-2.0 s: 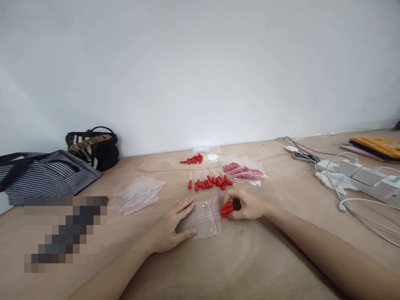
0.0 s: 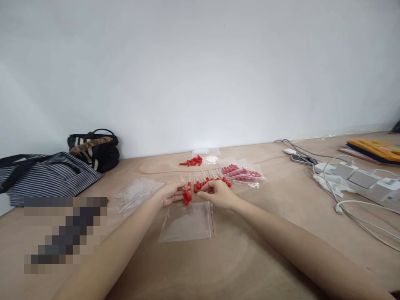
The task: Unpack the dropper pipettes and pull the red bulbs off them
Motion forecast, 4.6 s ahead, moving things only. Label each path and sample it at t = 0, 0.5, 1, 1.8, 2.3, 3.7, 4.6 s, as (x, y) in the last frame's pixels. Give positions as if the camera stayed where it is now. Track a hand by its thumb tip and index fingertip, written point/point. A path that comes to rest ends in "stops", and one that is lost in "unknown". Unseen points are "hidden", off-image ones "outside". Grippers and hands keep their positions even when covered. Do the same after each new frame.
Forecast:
clear zip bag: (188, 223) (188, 223) (188, 223) (193, 221) (141, 189) hidden hidden
bunch of red-bulb droppers: (187, 195) (185, 189) (184, 185) stops
clear zip bag: (234, 170) (234, 170) (234, 170) (234, 170) (234, 170) (231, 170) (220, 196)
right hand: (198, 196)/(201, 196) (222, 211)/(222, 212) (221, 213)/(221, 214) (222, 213)/(221, 215) (222, 214)/(221, 215) (234, 173)/(232, 170) (231, 213)/(230, 217)

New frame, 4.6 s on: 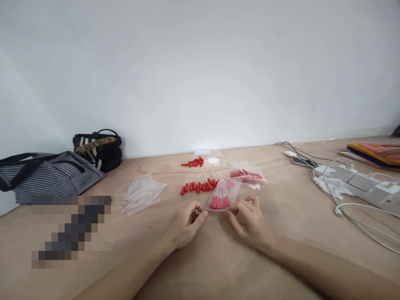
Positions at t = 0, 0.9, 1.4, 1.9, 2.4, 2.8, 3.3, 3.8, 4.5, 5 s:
clear zip bag: (223, 197) (221, 215) (224, 229) (221, 226) (221, 219) (222, 224) (221, 223) (220, 223) stops
left hand: (206, 213)/(203, 217) (208, 209)/(205, 209) (208, 226)/(202, 222) (208, 220)/(202, 203) (213, 216)/(204, 224) (214, 218)/(203, 224) (210, 214)/(199, 222) (210, 217)/(204, 222) (207, 214)/(192, 210) (204, 214)/(194, 213)
right hand: (233, 213)/(231, 217) (230, 192)/(229, 186) (221, 211)/(219, 204) (218, 203)/(221, 208) (219, 199)/(222, 205) (209, 214)/(202, 217) (206, 210)/(205, 214) (204, 217)/(197, 219) (202, 215)/(201, 217) (208, 210)/(205, 212)

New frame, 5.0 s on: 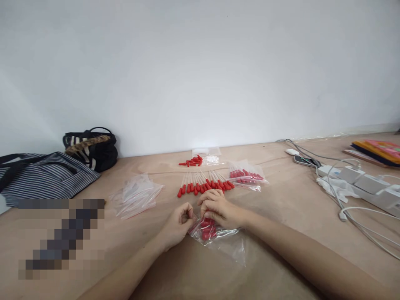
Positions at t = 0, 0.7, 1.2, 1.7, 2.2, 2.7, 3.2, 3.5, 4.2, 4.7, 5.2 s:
clear zip bag: (218, 235) (214, 228) (213, 225) (212, 221) (212, 221) (211, 221) (212, 221) (212, 221) (212, 221) (214, 225) (212, 221)
red-bulb dropper: hidden hidden hidden (201, 212) (196, 215) (168, 209) (173, 184) (178, 189) stops
left hand: (201, 219)/(191, 218) (204, 228)/(201, 223) (206, 225)/(205, 224) (199, 217)/(202, 211) (194, 219)/(196, 217) (163, 210)/(163, 212) (174, 187)/(172, 188) (178, 186)/(175, 191) (193, 217)/(194, 219) (212, 233)/(216, 219) (196, 226)/(202, 226)
right hand: (205, 214)/(203, 217) (225, 243)/(215, 211) (223, 236)/(217, 211) (225, 231)/(219, 208) (225, 232)/(219, 208) (225, 232)/(219, 208) (225, 232)/(219, 208) (225, 232)/(219, 208) (225, 232)/(219, 207) (224, 230)/(221, 212) (223, 229)/(223, 213)

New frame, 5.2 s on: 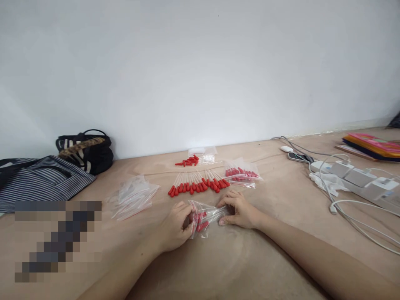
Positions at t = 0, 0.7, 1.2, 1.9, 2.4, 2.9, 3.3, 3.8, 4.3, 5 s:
pair of red-bulb droppers: (204, 217) (204, 216) (198, 221) (168, 217) (164, 183) (168, 187) (167, 187) (169, 184) (165, 189) (165, 189)
left hand: (192, 225)/(198, 225) (195, 215)/(194, 217) (196, 220)/(193, 225) (166, 219)/(166, 225) (166, 185)/(165, 193) (166, 184)/(165, 190) (167, 182)/(165, 189) (170, 184)/(169, 186) (182, 204)/(183, 206) (204, 230)/(201, 229)
right hand: (219, 227)/(219, 211) (219, 225)/(218, 209) (219, 225)/(218, 210) (219, 224)/(218, 210) (220, 225)/(218, 210) (219, 225)/(218, 210) (219, 224)/(218, 210) (219, 225)/(218, 210) (220, 213)/(217, 214) (219, 211)/(218, 214)

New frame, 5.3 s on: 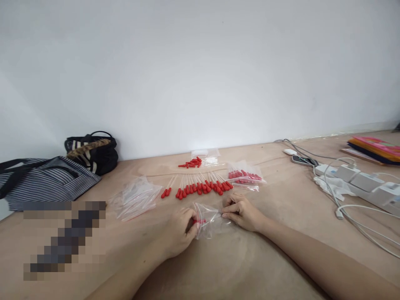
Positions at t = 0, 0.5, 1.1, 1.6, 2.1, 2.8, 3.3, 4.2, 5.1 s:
clear zip bag: (211, 222) (209, 218) (207, 219) (169, 180) hidden hidden hidden hidden hidden
red-bulb dropper: (203, 221) (164, 188) stops
clear zip bag of droppers: (244, 175) (244, 175) (244, 175) (244, 175) (244, 175) (241, 175) (224, 193) (200, 227) (197, 234)
left hand: (196, 224)/(196, 227) (162, 191)/(161, 193) (188, 202)/(182, 203) (154, 187)/(158, 179) unknown
right hand: (223, 216)/(218, 215) (223, 215)/(219, 214) (222, 215)/(218, 213) (224, 211)/(218, 199) (231, 198)/(226, 195) (240, 174)/(237, 176) (234, 188)/(231, 189) (215, 216)/(223, 222) (215, 212)/(221, 224)

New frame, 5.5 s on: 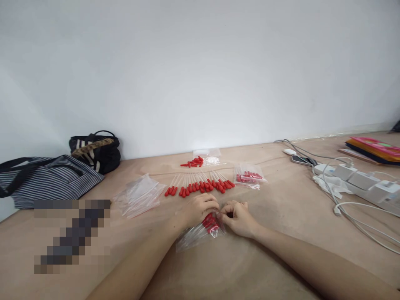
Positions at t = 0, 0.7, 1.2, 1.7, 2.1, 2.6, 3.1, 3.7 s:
clear zip bag of droppers: (201, 229) (201, 229) (202, 229) (202, 229) (203, 230) (204, 227) (207, 220) (206, 219)
left hand: (216, 208)/(218, 213) (214, 207)/(218, 215) (214, 206)/(216, 214) (213, 206)/(216, 213) (214, 208)/(216, 214) (212, 207)/(216, 207) (200, 231)/(205, 210) (200, 230)/(207, 214)
right hand: (219, 214)/(223, 225) (221, 213)/(221, 222) (217, 211)/(219, 219) (219, 210)/(222, 221) (222, 211)/(223, 221) (224, 207)/(226, 217) (219, 212)/(220, 216) (216, 227)/(216, 208)

